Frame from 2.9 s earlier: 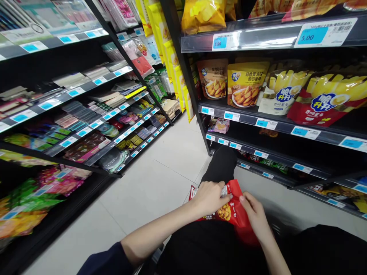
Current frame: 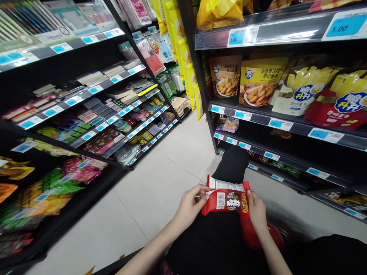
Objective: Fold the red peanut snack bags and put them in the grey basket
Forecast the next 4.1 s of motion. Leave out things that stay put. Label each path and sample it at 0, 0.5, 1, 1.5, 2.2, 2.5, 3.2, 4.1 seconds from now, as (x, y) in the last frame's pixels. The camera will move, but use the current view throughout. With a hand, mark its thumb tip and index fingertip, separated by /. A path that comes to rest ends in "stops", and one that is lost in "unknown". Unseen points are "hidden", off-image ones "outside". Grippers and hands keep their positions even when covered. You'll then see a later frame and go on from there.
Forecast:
red peanut snack bag: (226, 198) (226, 196) (231, 196) (277, 166) (292, 180) (291, 179) (290, 181) (288, 186)
left hand: (207, 196)/(209, 193) (204, 185)/(202, 191) (209, 183)/(213, 187) (244, 157)/(244, 162) (266, 170)/(261, 170) (267, 169)/(259, 170) (264, 167)/(258, 162) (267, 169)/(268, 173)
right hand: (249, 190)/(243, 197) (254, 192)/(251, 203) (261, 192)/(258, 201) (321, 179)/(309, 179) (330, 189)/(327, 188) (329, 189)/(325, 189) (333, 194)/(331, 193) (327, 189)/(322, 193)

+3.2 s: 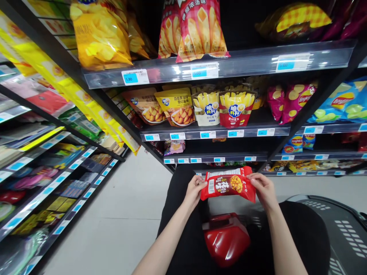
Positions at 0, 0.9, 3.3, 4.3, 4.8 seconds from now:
left hand: (207, 182)/(203, 178) (208, 183)/(213, 184) (205, 185)/(211, 180) (205, 180)/(207, 179) (212, 185)/(215, 189)

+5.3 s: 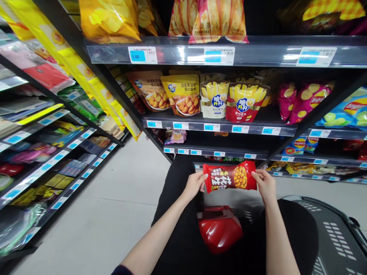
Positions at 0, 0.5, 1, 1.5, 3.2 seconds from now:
red peanut snack bag: (229, 177) (231, 176) (224, 176) (226, 177) outside
left hand: (209, 175)/(207, 181) (207, 174)/(209, 173) (206, 170)/(209, 168) (205, 170)/(208, 167) (281, 221)/(270, 221)
right hand: (252, 172)/(254, 174) (258, 173)/(257, 171) (247, 173)/(248, 165) (247, 172)/(249, 176) outside/(323, 268)

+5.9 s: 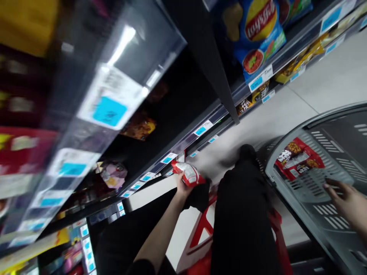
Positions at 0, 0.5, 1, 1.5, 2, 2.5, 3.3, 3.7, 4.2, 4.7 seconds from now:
red peanut snack bag: (188, 173) outside (124, 274) outside outside (151, 265) outside (167, 270) outside outside
left hand: (185, 170)/(190, 168) outside/(144, 254) outside/(124, 264) outside/(125, 257) outside/(129, 267) (140, 259)/(147, 245) (156, 262)/(158, 257) (154, 259)/(160, 250) (150, 262)/(156, 258) (153, 262)/(158, 255)
right hand: (322, 183)/(325, 186) outside outside/(152, 264) outside/(130, 268) (136, 267)/(146, 254) (142, 262)/(154, 249) (149, 270)/(164, 255) (153, 259)/(164, 246) (146, 269)/(159, 253) (149, 269)/(160, 259)

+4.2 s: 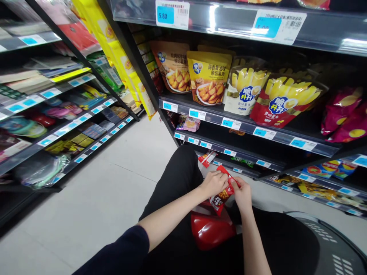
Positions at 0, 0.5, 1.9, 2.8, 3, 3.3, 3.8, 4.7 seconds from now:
red peanut snack bag: (222, 192) (223, 192) (225, 188) (244, 179) (239, 173) (230, 172) (225, 177) (215, 186)
left hand: (227, 180)/(224, 182) (227, 181)/(225, 181) (229, 180)/(226, 182) (227, 184)/(226, 174) (226, 175)/(224, 168) (225, 176)/(225, 169) (222, 169)/(221, 178) (219, 170)/(221, 176)
right hand: (231, 179)/(228, 181) (231, 181)/(227, 184) (234, 180)/(230, 183) (268, 180)/(263, 176) (262, 181)/(259, 179) (236, 182)/(241, 171) (227, 178)/(228, 171) (224, 177)/(222, 179)

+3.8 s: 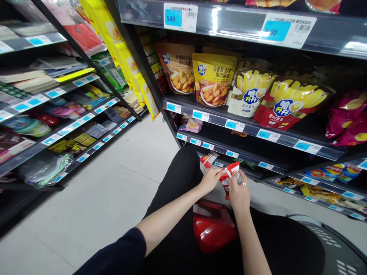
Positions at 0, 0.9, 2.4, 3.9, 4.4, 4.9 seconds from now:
red peanut snack bag: (229, 179) (218, 188) (224, 183) (225, 194) (226, 197) (223, 199)
left hand: (225, 171)/(225, 180) (222, 172)/(224, 177) (226, 176)/(229, 178) (228, 185)/(228, 188) (227, 185)/(226, 188) (227, 186)/(225, 187)
right hand: (230, 180)/(232, 173) (227, 179)/(225, 181) (231, 180)/(230, 176) (233, 187)/(231, 193) (232, 189)/(232, 190) (229, 192)/(229, 196)

